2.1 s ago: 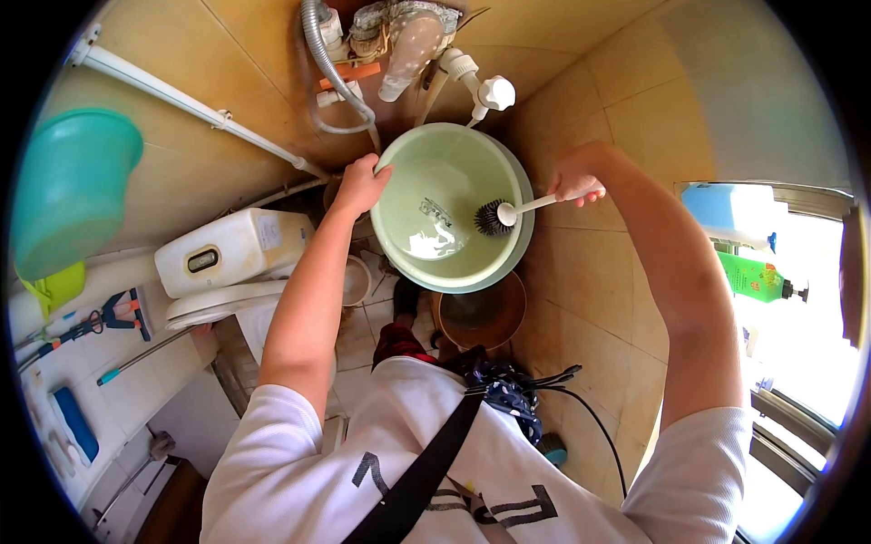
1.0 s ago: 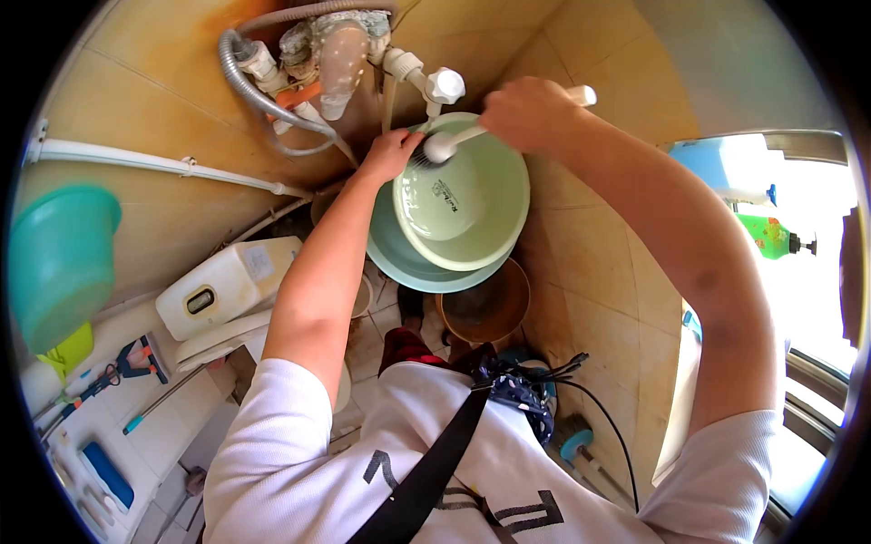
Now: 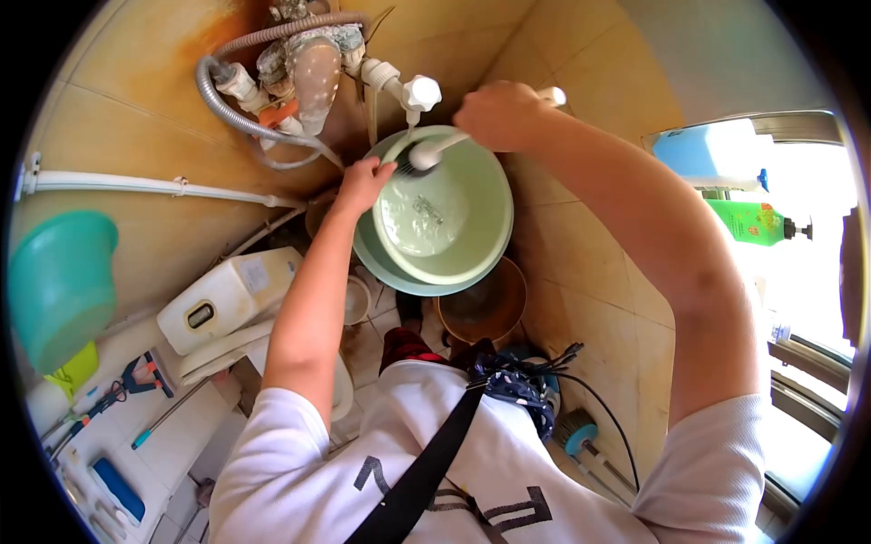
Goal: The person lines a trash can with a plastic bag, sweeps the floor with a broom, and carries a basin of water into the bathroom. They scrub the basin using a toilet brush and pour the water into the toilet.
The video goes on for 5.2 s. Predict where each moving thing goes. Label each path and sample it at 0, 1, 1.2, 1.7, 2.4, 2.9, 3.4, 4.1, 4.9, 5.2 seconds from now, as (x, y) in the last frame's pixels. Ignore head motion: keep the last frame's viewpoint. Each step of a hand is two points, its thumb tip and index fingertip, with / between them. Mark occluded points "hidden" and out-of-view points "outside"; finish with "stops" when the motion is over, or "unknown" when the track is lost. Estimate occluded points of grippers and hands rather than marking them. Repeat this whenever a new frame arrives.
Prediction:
light green plastic basin: (444, 205) (400, 198) (407, 199) (401, 197) (423, 208) (415, 203) (417, 202) (414, 214) (421, 263) (422, 311)
white toilet brush with black bristles: (444, 146) (431, 219) (383, 273) (442, 198) (360, 203) (360, 203) (360, 203) (360, 203) (434, 354) (477, 407)
left hand: (390, 164)/(375, 175) (344, 218)/(339, 217) (360, 219)/(355, 218) (349, 220)/(346, 219) (364, 217)/(367, 222) (351, 220)/(354, 226) (353, 215)/(357, 223) (351, 223)/(354, 230) (360, 282)/(361, 285) (363, 338)/(366, 344)
right hand: (485, 134)/(487, 138) (498, 200)/(500, 202) (435, 267)/(436, 272) (505, 209)/(509, 201) (414, 142)/(418, 141) (400, 120)/(399, 123) (450, 104)/(442, 96) (488, 225)/(503, 194) (506, 324)/(493, 299) (519, 362)/(507, 340)

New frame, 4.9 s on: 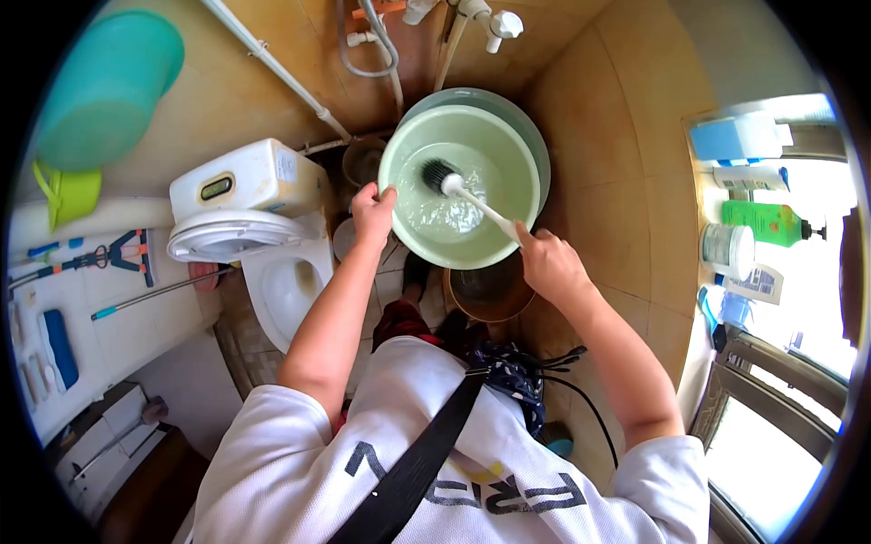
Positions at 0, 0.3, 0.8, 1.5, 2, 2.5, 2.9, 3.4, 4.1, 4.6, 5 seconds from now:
light green plastic basin: (459, 186) (446, 232) (370, 308) (270, 342) (244, 346) (233, 346) (229, 345) (205, 361) (182, 364) (220, 338) (203, 369)
white toilet brush with black bristles: (474, 200) (496, 300) (369, 365) (254, 403) (240, 387) (262, 368) (280, 382) (272, 374) (250, 340) (239, 353) (238, 383)
left hand: (394, 186)/(393, 191) (377, 241)/(378, 250) (320, 335)/(324, 343) (250, 365)/(254, 368) (232, 363)/(234, 366) (244, 354)/(242, 359) (241, 368)/(243, 379) (219, 395)/(222, 407) (193, 399)/(199, 412) (227, 379)/(228, 391) (202, 408)/(202, 404)
right hand: (531, 256)/(524, 228) (534, 306)/(526, 279) (436, 342)/(428, 325) (295, 367)/(297, 363) (278, 354)/(279, 348) (322, 351)/(326, 340) (341, 365)/(343, 354) (341, 359)/(343, 346) (350, 330)/(352, 329) (334, 345)/(338, 332) (314, 368)/(317, 350)

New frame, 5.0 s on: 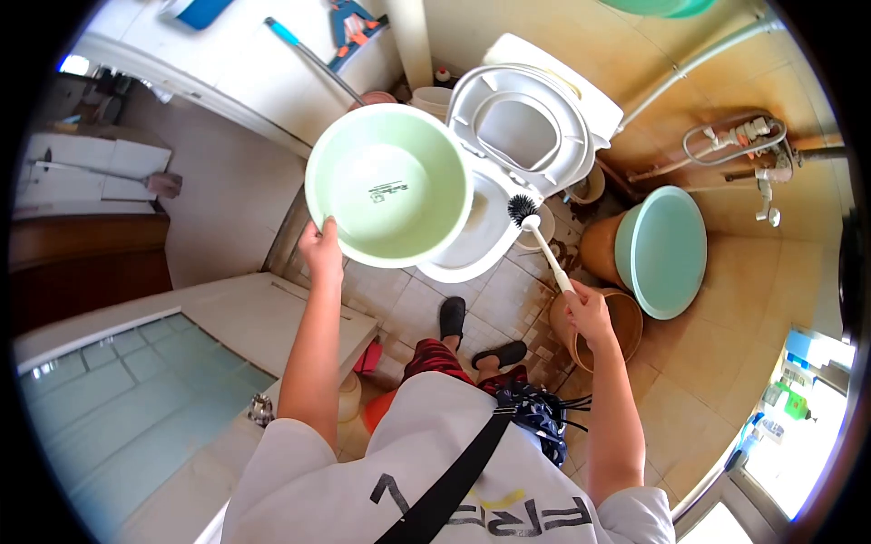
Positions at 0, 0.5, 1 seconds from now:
light green plastic basin: (389, 185) (374, 217) (357, 208)
white toilet brush with black bristles: (542, 243) (539, 223) (536, 193)
left hand: (331, 219)/(333, 215) (276, 274)/(282, 261) (299, 282)/(304, 275)
right hand: (566, 294)/(565, 282) (506, 274)/(510, 253) (588, 277)/(578, 254)

